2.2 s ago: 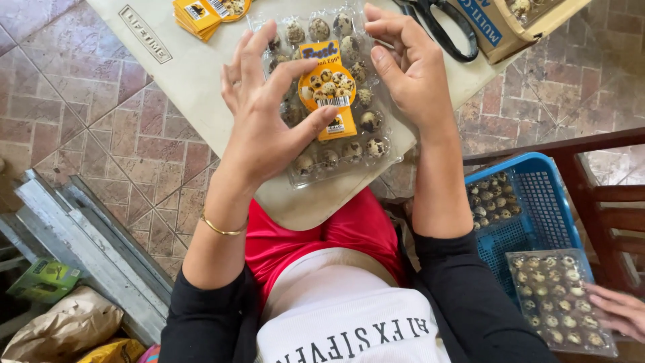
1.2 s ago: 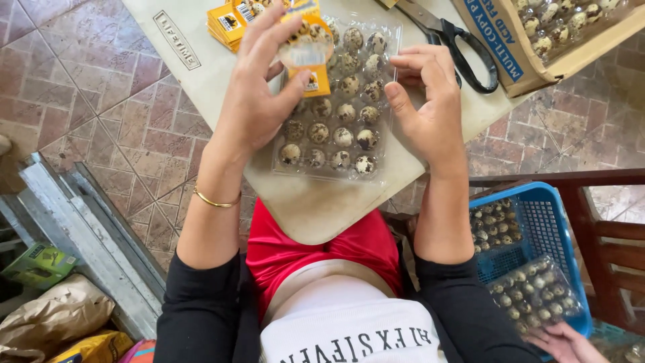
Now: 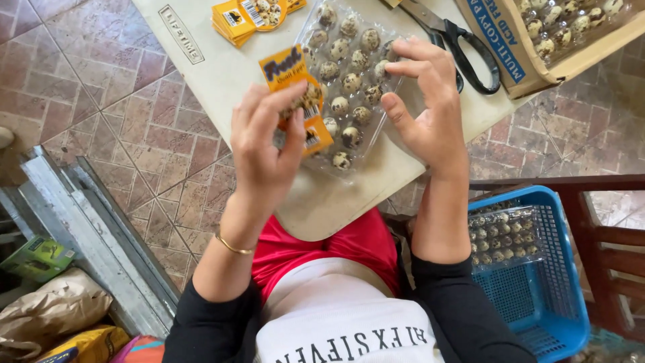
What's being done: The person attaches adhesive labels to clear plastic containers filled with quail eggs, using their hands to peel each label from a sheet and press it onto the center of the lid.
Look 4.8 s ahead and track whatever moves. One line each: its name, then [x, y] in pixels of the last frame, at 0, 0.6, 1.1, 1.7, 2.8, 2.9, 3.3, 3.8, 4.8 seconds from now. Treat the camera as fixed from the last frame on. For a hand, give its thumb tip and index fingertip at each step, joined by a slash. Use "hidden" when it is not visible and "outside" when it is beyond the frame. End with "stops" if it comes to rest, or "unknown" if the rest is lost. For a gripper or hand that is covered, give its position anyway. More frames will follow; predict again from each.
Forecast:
clear plastic quail egg container: [341, 86] [327, 90] stops
orange quail egg label: [297, 101] [407, 170] [401, 181] [387, 177] [371, 187] [366, 193] [357, 210] [357, 211] [386, 165]
left hand: [296, 110]/[299, 89] [389, 188]/[406, 184] [371, 196]/[392, 190] [362, 194]/[381, 187] [385, 195]/[369, 143] [380, 190]/[372, 170] [372, 189]/[361, 193] [370, 191]/[362, 195] [389, 199]/[391, 185]
right hand: [385, 97]/[386, 71] [441, 156]/[438, 150] [474, 144]/[454, 153] [431, 147]/[431, 144] [410, 169]/[401, 173] [403, 171]/[392, 175] [402, 176]/[393, 167] [423, 157]/[417, 158] [404, 197]/[412, 193]

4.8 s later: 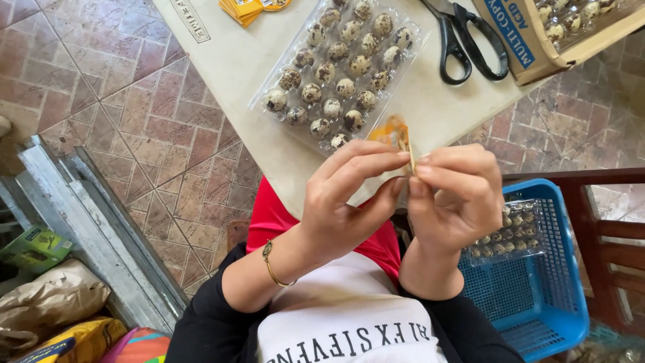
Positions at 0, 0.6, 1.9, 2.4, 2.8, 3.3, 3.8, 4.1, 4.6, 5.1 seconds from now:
orange quail egg label: [399, 141] [413, 135] [401, 128] [400, 129] [401, 127] [399, 129] [400, 133] [402, 135] [400, 130] [403, 128]
left hand: [401, 177]/[405, 161] [391, 176]/[397, 167] [384, 173]/[384, 168] [383, 168]/[382, 166] [385, 164]/[388, 161] [384, 165]/[386, 163] stops
right hand: [416, 174]/[425, 171] [405, 169]/[410, 167] [396, 165]/[399, 166] [396, 163]/[398, 162] [399, 157]/[402, 158] [396, 156]/[399, 159] [396, 159]/[398, 160] [397, 159]/[400, 159] [399, 154]/[400, 156] [394, 154]/[397, 154]

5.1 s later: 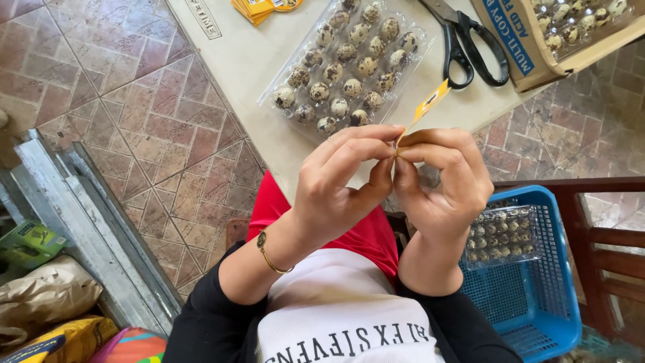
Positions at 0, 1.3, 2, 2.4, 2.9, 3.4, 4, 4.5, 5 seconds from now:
orange quail egg label: [411, 124] [408, 134] [411, 135] [407, 137] [407, 120] [407, 98] [400, 48] [388, 50] [378, 46]
yellow label backing paper: hidden hidden hidden hidden [402, 146] [416, 123] [429, 60] [427, 57] [441, 54]
left hand: [390, 157]/[391, 156] [382, 163]/[383, 166] [388, 169]/[390, 149] [390, 162]/[390, 154] [381, 153]/[383, 152] [391, 142]/[390, 142] [375, 71]/[379, 74] [348, 59]/[354, 62] [331, 48]/[335, 54]
right hand: [401, 149]/[404, 150] [403, 153]/[401, 156] [406, 153]/[407, 158] [403, 150]/[402, 156] [415, 147]/[414, 153] [412, 144]/[421, 128] [453, 57]/[443, 69] [462, 46]/[449, 61] [484, 47]/[472, 60]

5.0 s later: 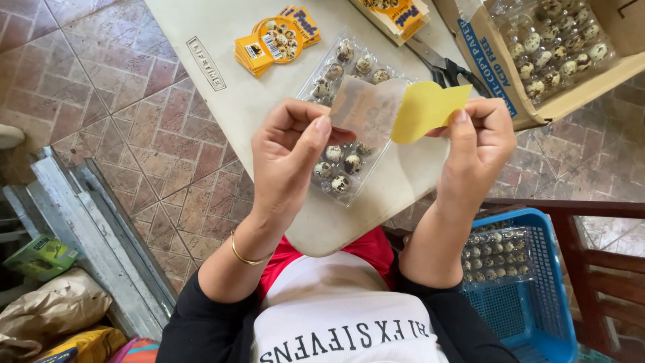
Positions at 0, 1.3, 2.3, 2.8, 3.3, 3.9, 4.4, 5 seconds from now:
clear plastic quail egg container: [343, 118] [343, 118] [340, 127] [348, 132] [347, 129] [347, 120] stops
orange quail egg label: [368, 111] [259, 76] [193, 69] [205, 69] [198, 73] [237, 82] [307, 102] [333, 117]
yellow label backing paper: [427, 111] [485, 79] [420, 35] stops
left hand: [324, 120]/[329, 121] [221, 102]/[227, 102] [163, 105]/[177, 103] [174, 103]/[189, 102] [166, 109]/[181, 107] [210, 114]/[221, 112] [288, 132]/[291, 133] [325, 145]/[324, 139]
right hand: [465, 110]/[456, 118] [504, 88]/[497, 99] [315, 96]/[305, 91] [313, 109]/[311, 105] [419, 62]/[413, 63] [390, 125]/[407, 84] [339, 154]/[369, 128] [356, 131]/[362, 126]

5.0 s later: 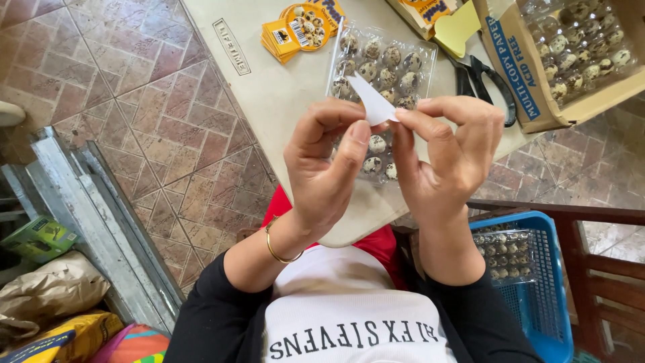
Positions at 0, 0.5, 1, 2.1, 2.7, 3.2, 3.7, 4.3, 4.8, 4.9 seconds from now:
orange quail egg label: [373, 101] [440, 83] [409, 87] [386, 93] [386, 94] stops
left hand: [364, 128]/[362, 123] [361, 105]/[353, 99] [380, 84]/[384, 67] [361, 82]/[371, 72] [352, 82]/[376, 63] stops
right hand: [396, 116]/[401, 112] [466, 91]/[474, 95] [431, 89]/[434, 100] [405, 91]/[409, 99] [404, 89]/[412, 104] stops

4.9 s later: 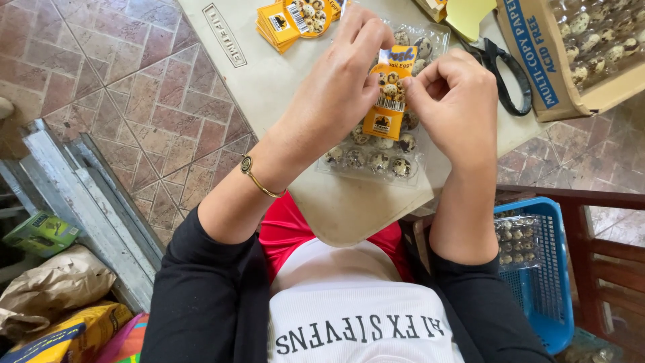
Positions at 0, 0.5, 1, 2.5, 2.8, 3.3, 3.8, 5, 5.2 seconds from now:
left hand: [357, 79]/[383, 55] [356, 81]/[385, 57] [356, 81]/[384, 57] [369, 75]/[382, 54] [368, 74]/[376, 60] [380, 109]/[380, 105] [388, 162]/[394, 135] [392, 172]/[386, 158] [394, 171]/[373, 154]
right hand: [411, 83]/[422, 102] [409, 85]/[422, 103] [408, 85]/[422, 103] [402, 85]/[422, 100] [401, 85]/[424, 99] [408, 88]/[398, 73] [410, 88]/[412, 49] [397, 90]/[381, 57] [394, 122]/[374, 92]

